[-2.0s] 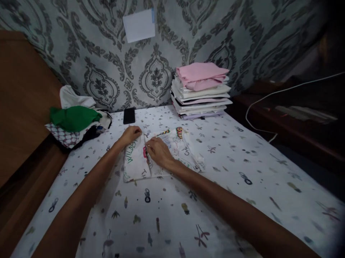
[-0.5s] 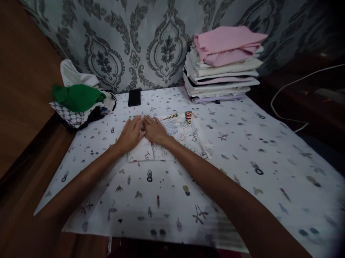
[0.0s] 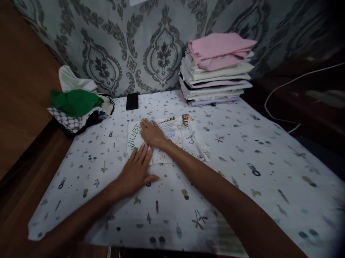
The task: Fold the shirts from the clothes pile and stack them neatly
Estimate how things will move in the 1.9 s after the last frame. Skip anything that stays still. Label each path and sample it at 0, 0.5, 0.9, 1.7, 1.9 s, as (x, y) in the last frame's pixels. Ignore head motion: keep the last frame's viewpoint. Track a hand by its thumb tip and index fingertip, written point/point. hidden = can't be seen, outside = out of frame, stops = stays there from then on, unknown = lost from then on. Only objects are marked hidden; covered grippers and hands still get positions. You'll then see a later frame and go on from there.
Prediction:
left hand: (158, 177)/(155, 150) (121, 155)/(121, 155) (131, 167)/(129, 165) (123, 170)/(125, 163) (122, 172)/(123, 167)
right hand: (141, 131)/(139, 124) (139, 149)/(139, 147) (142, 161)/(143, 164) stops

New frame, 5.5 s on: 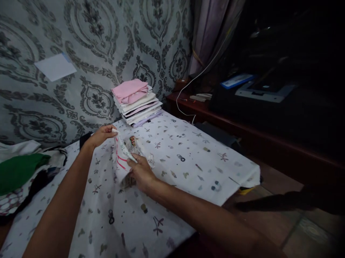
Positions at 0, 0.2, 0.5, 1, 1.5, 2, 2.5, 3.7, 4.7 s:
white shirt with colorful writing: (127, 159) (128, 157) (133, 159) (134, 159) (134, 161) (135, 161) (131, 160) (136, 156) (132, 157)
left hand: (118, 134)/(116, 132) (127, 133)/(123, 133) (132, 134)/(130, 135) (130, 133)/(130, 135) (118, 142)/(118, 139) (113, 148)/(115, 143) (126, 198)/(135, 183) (128, 150)/(128, 142) (147, 168)/(148, 158)
right hand: (125, 159)/(122, 155) (136, 159)/(135, 153) (143, 161)/(141, 156) (141, 144)/(135, 141) (127, 145)/(128, 139) (126, 146)/(127, 140) (124, 154)/(124, 150) (118, 192)/(116, 175) (149, 159)/(148, 153)

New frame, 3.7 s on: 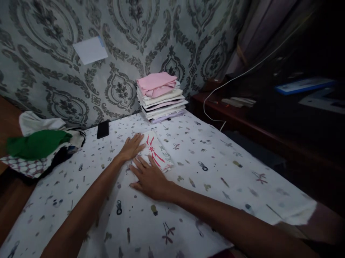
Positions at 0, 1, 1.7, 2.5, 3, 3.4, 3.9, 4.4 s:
white shirt with colorful writing: (151, 153) (149, 154) (149, 153) (149, 156) (148, 154) (145, 159) (153, 99) (157, 80)
left hand: (144, 145)/(144, 136) (163, 168)/(165, 158) (165, 168)/(165, 170) (137, 161)/(137, 157) (136, 164)/(135, 163) (127, 153)/(128, 158) (136, 104)/(134, 98) (147, 86)/(145, 82)
right hand: (129, 185)/(129, 167) (166, 159)/(165, 153) (168, 154)/(165, 152) (142, 139)/(139, 134) (144, 138)/(146, 135) unknown

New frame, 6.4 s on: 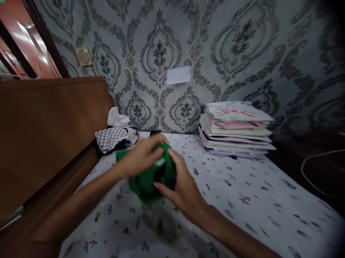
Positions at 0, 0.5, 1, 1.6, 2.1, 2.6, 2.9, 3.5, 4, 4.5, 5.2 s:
green polo shirt: (151, 174) (151, 190) (164, 207) (157, 212) (158, 197) (159, 198) (158, 199) (156, 203) (153, 205) (154, 205) (156, 206)
left hand: (158, 144)/(164, 142) (124, 180)/(135, 170) (117, 156)/(117, 152) (126, 176)/(128, 164) (128, 152)/(125, 154) (123, 175)/(121, 172) (117, 209)/(115, 187) (126, 198)/(123, 186) (204, 177)/(209, 172) (191, 162)/(195, 162) (199, 166)/(196, 167)
right hand: (160, 178)/(166, 151) (173, 213)/(159, 202) (233, 190)/(224, 192) (202, 182)/(203, 179) (191, 154)/(191, 153) (216, 200)/(218, 202) outside outside (222, 195)/(226, 198) (217, 193)/(216, 186) (217, 198)/(214, 194)

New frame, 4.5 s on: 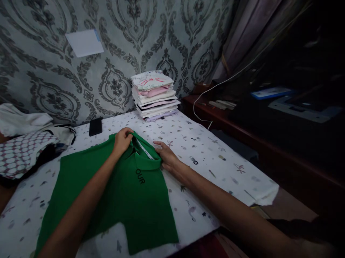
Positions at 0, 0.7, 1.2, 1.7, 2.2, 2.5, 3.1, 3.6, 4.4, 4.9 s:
green polo shirt: (111, 190) (112, 190) (119, 190) (120, 189) (119, 187) (118, 186) (120, 190) stops
left hand: (131, 135)/(134, 134) (137, 136)/(136, 137) (100, 141)/(101, 142) (85, 156)/(86, 154) (123, 151)/(130, 147) (130, 148)/(137, 143) (71, 160)/(74, 151) (62, 165)/(67, 162) (111, 167)/(112, 161) (118, 151)/(121, 151)
right hand: (153, 149)/(152, 144) (153, 152)/(150, 151) (131, 131)/(134, 132) (122, 129)/(125, 126) (122, 129)/(120, 126) (123, 130)/(118, 128) (131, 151)/(127, 154) (127, 149)/(125, 148) (136, 138)/(132, 139) (140, 150)/(129, 145)

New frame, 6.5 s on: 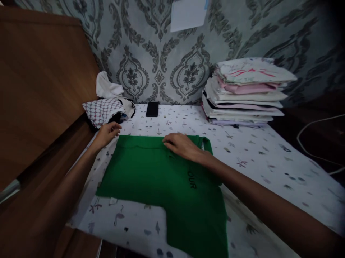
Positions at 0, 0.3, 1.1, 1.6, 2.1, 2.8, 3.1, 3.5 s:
left hand: (120, 131)/(122, 131) (118, 147)/(124, 143) (145, 149)/(146, 136) (155, 149)/(155, 146) (167, 151)/(165, 152) (168, 161)/(176, 155) (187, 210)/(194, 204) outside/(209, 254)
right hand: (165, 144)/(163, 146) (162, 149)/(160, 147) (159, 148)/(161, 134) (182, 158)/(177, 152) (192, 161)/(186, 163) (215, 156)/(203, 153) (231, 185)/(217, 181) (219, 179)/(214, 167)

